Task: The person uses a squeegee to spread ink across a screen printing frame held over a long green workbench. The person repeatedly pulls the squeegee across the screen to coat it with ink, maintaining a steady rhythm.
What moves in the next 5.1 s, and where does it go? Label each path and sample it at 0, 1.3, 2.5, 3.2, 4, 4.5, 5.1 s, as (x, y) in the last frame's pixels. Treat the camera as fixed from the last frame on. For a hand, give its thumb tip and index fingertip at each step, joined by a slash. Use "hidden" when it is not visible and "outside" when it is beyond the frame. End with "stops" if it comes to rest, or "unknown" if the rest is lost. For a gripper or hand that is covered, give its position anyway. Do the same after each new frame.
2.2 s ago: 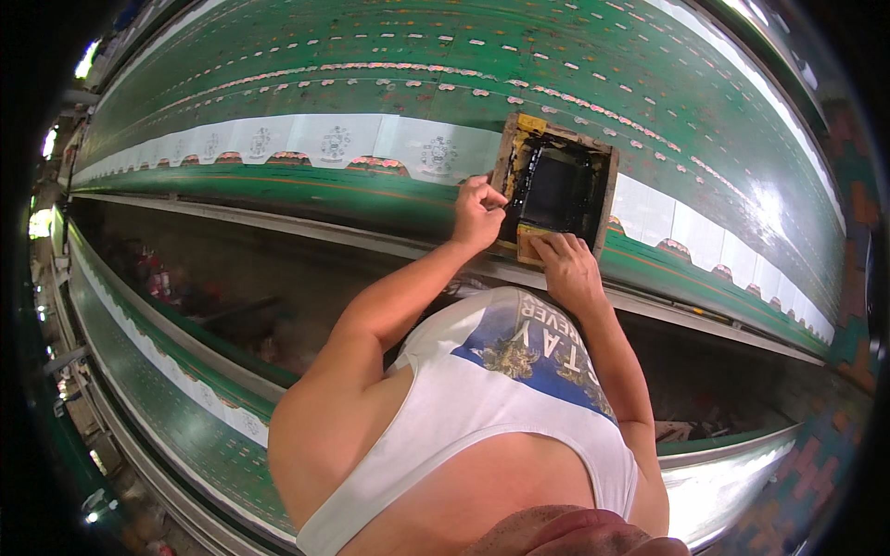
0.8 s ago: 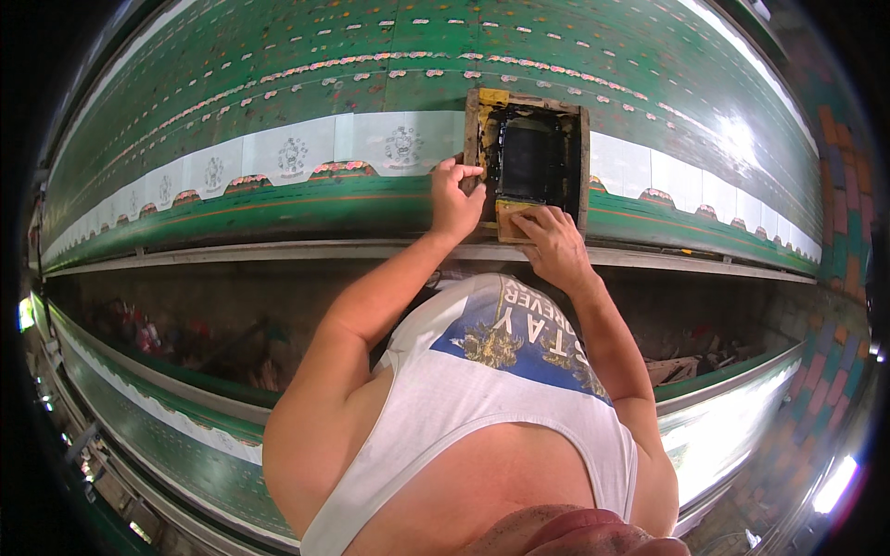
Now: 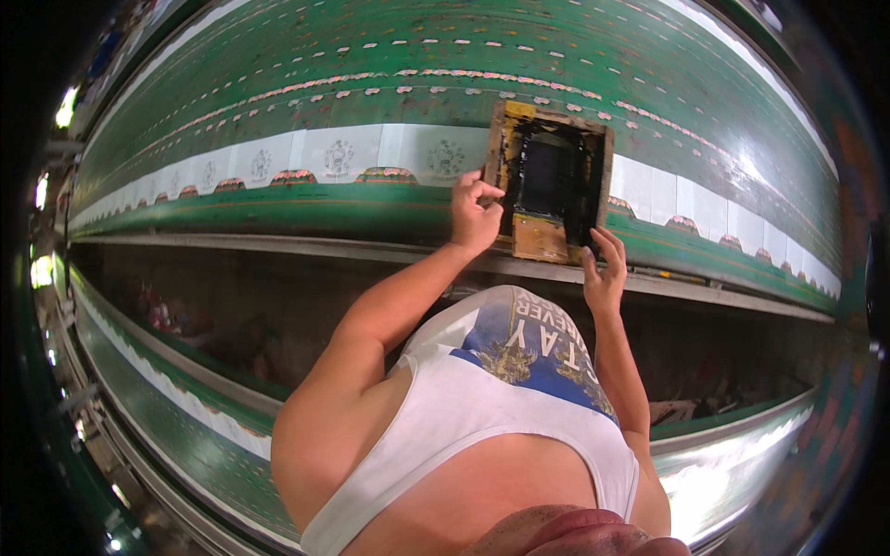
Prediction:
wooden screen printing frame: (548, 179) (561, 188) (607, 191) (658, 207) stops
small wooden squeegee: (540, 238) (569, 147) (596, 247) (647, 255) (659, 168) (648, 236) (649, 257)
left hand: (492, 202)/(495, 195) (511, 195)/(509, 186) (552, 210)/(559, 202) (601, 221)/(605, 217) (602, 222)/(609, 221) (602, 224)/(605, 223) (608, 222)/(613, 221)
right hand: (586, 250)/(592, 231) (586, 159)/(566, 143) (637, 256)/(642, 239) (647, 273)/(644, 251) (670, 178)/(656, 160) (660, 249)/(647, 232) (685, 261)/(689, 246)

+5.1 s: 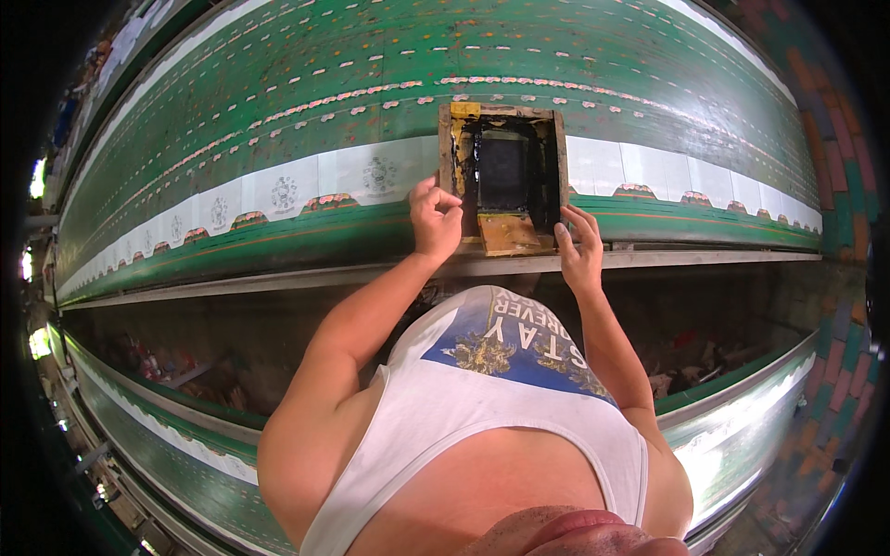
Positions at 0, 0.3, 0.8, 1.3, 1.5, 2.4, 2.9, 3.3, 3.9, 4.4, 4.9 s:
wooden screen printing frame: (503, 175) (564, 174) (605, 180) (600, 177) (600, 177) (600, 177) (600, 177) (643, 181) (676, 187) stops
small wooden squeegee: (508, 234) (563, 232) (599, 230) (600, 226) (602, 196) (596, 210) (600, 231) (642, 230) (680, 229) (677, 221) (670, 153)
left hand: (453, 206)/(454, 205) (511, 203)/(512, 202) (545, 204)/(546, 203) (544, 204)/(544, 203) (544, 200)/(543, 196) (545, 201)/(544, 197) (543, 206)/(546, 194) (591, 206)/(598, 199) (628, 207)/(632, 203) stops
right hand: (558, 227)/(563, 208) (609, 228)/(609, 212) (631, 235)/(632, 217) (612, 236)/(598, 223) (617, 198)/(600, 193) (615, 223)/(592, 205) (625, 235)/(630, 213) (666, 241)/(669, 224) (679, 251)/(680, 231) (685, 228)/(675, 217) (677, 158)/(663, 146)

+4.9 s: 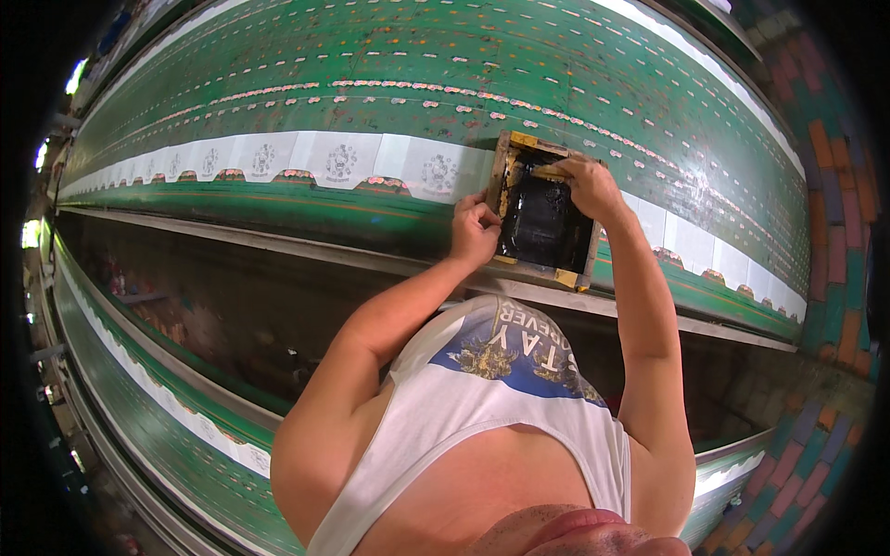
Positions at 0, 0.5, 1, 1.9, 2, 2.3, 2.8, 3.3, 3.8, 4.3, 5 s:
wooden screen printing frame: (545, 210) (545, 210) (545, 210) (632, 238) (630, 236) (630, 236) (630, 236) (630, 236) (630, 236) (658, 240) (694, 259)
small wooden squeegee: (556, 170) (544, 211) (532, 261) (626, 288) (626, 287) (625, 279) (637, 217) (632, 231) (624, 282) (649, 290) (687, 298)
left hand: (494, 225)/(492, 223) (492, 226)/(491, 225) (491, 226)/(491, 225) (586, 251)/(588, 252) (586, 251)/(588, 252) (587, 245)/(588, 245) (588, 237)/(590, 231) (588, 238)/(589, 232) (590, 246)/(594, 237) (618, 256)/(626, 250) (652, 267)/(659, 264)
right hand: (572, 178)/(554, 163) (560, 223)/(541, 206) (543, 281)/(534, 256) (652, 298)/(659, 282) (650, 298)/(657, 282) (628, 296)/(624, 276) (652, 228)/(636, 215) (645, 244)/(632, 227) (633, 299)/(626, 277) (679, 297)/(683, 282) (688, 315)/(691, 299)

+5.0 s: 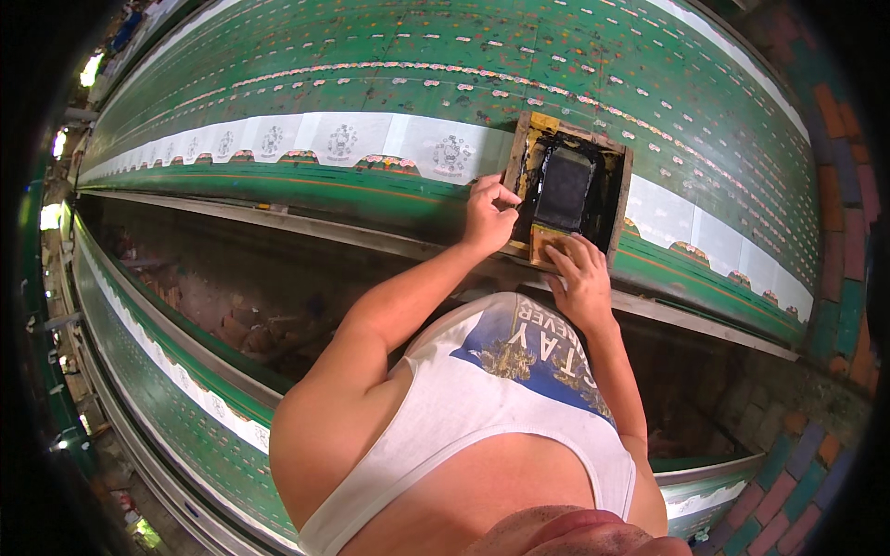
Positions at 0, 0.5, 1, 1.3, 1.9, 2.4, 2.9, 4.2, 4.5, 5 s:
wooden screen printing frame: (567, 193) (567, 193) (567, 193) (567, 193) (575, 197) (650, 224) (653, 229) (653, 229) (656, 233) (703, 248)
small wooden squeegee: (553, 247) (571, 194) (567, 190) (553, 240) (563, 254) (637, 276) (644, 276) (642, 278) (644, 281) (684, 292)
left hand: (506, 208)/(511, 203) (509, 198)/(511, 193) (509, 202)/(513, 197) (511, 203)/(515, 199) (518, 215)/(525, 205) (603, 238)/(608, 232) (603, 238)/(608, 232) (609, 235)/(614, 221) (606, 239)/(616, 228) (657, 255)/(665, 248)
right hand: (554, 271)/(552, 247) (590, 202)/(566, 190) (582, 204)/(562, 183) (563, 258)/(547, 231) (607, 269)/(617, 251) (669, 296)/(677, 278) (649, 297)/(647, 274) (653, 296)/(646, 275) (676, 288)/(687, 273) (710, 307)/(715, 293)

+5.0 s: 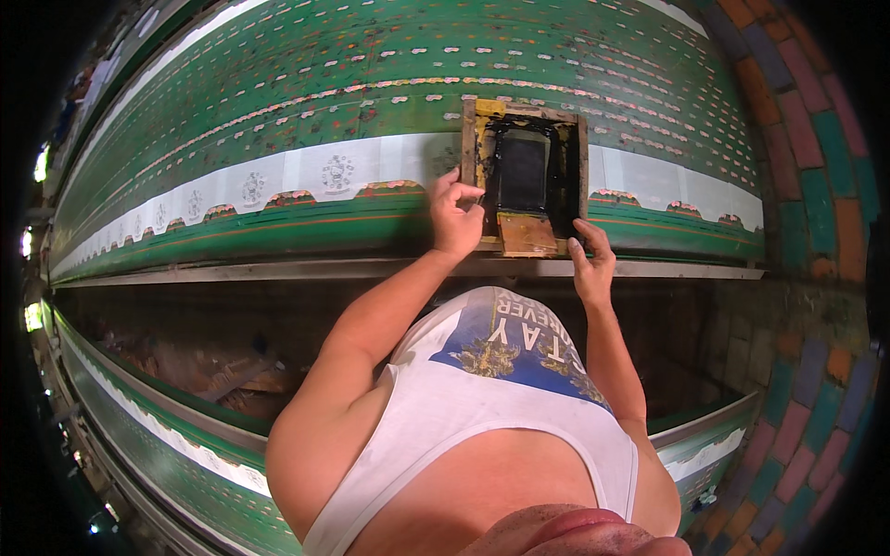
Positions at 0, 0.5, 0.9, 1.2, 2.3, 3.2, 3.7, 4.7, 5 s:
wooden screen printing frame: (524, 175) (574, 182) (574, 182) (574, 182) (574, 182) (660, 193) stops
small wooden squeegee: (528, 235) (572, 237) (576, 220) (569, 154) (574, 238) (654, 242) (656, 238) (654, 216) (652, 242)
left hand: (474, 204)/(477, 193) (520, 206)/(523, 197) (518, 203)/(520, 192) (513, 192)/(511, 186) (519, 210)/(525, 193) (610, 215)/(615, 206) (607, 216)/(609, 209) (608, 205)/(611, 195) (608, 210)/(611, 194)
right hand: (572, 242)/(575, 223) (587, 258)/(583, 235) (602, 225)/(580, 214) (596, 162)/(573, 149) (598, 241)/(602, 216) (683, 247)/(685, 232) (666, 252)/(658, 236) (667, 228)/(653, 212) (660, 259)/(652, 238)

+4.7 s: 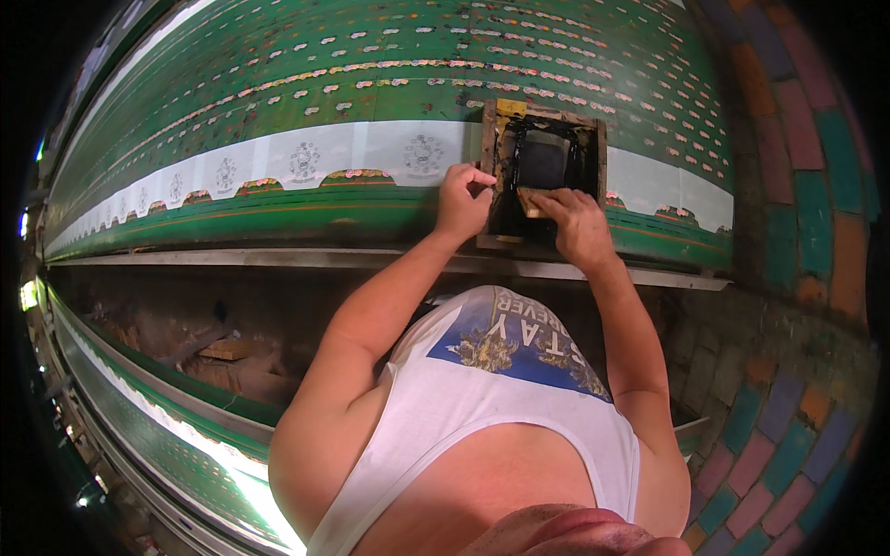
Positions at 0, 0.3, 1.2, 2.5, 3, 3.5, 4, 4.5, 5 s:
wooden screen printing frame: (542, 174) (542, 174) (633, 190) (641, 195) (641, 195) (644, 196) (701, 208) (709, 213) (709, 213)
small wooden squeegee: (541, 203) (538, 234) (626, 243) (646, 163) (639, 237) (642, 247) (695, 255) (709, 257) (712, 250)
left hand: (489, 190)/(490, 178) (489, 195)/(490, 177) (580, 210)/(590, 198) (592, 201)/(593, 190) (595, 203)/(594, 188) (600, 214)/(608, 204) (666, 227)/(673, 220) stops
right hand: (560, 217)/(539, 197) (551, 256)/(536, 230) (658, 253)/(662, 236) (663, 177)/(648, 161) (655, 252)/(643, 231) (677, 255)/(681, 238) (718, 268)/(720, 254) (711, 274)/(718, 258) (725, 257)/(717, 247)

